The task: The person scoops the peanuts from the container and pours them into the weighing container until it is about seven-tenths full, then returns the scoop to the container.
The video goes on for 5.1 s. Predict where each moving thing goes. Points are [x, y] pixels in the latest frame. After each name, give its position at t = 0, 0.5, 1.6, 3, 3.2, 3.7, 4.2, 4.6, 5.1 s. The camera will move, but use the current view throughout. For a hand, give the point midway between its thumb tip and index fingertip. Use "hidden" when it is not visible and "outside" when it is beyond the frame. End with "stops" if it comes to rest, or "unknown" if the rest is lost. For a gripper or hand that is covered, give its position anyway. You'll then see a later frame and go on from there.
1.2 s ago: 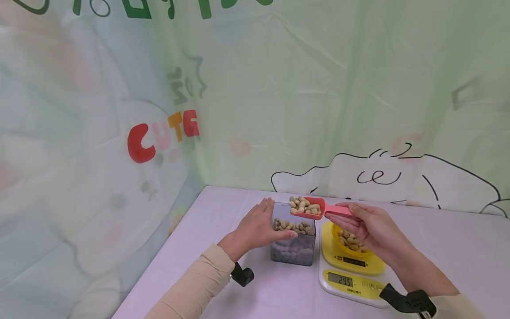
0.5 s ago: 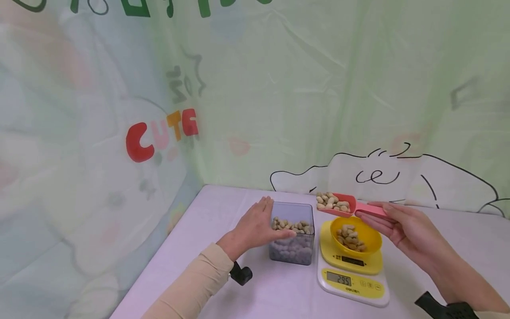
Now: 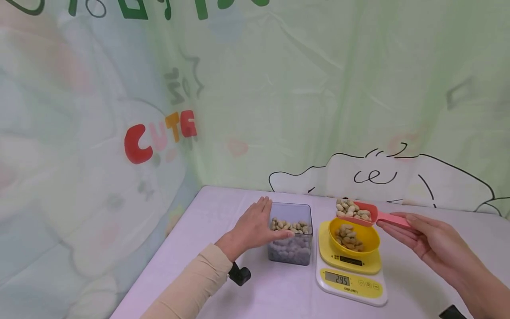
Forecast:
red plastic scoop: [364, 216] [383, 226] [392, 217] [351, 203] [337, 202] [310, 212] [303, 217] [302, 222] [300, 230]
scoopful of peanuts: [349, 212] [368, 222] [352, 233] hidden hidden hidden hidden hidden hidden

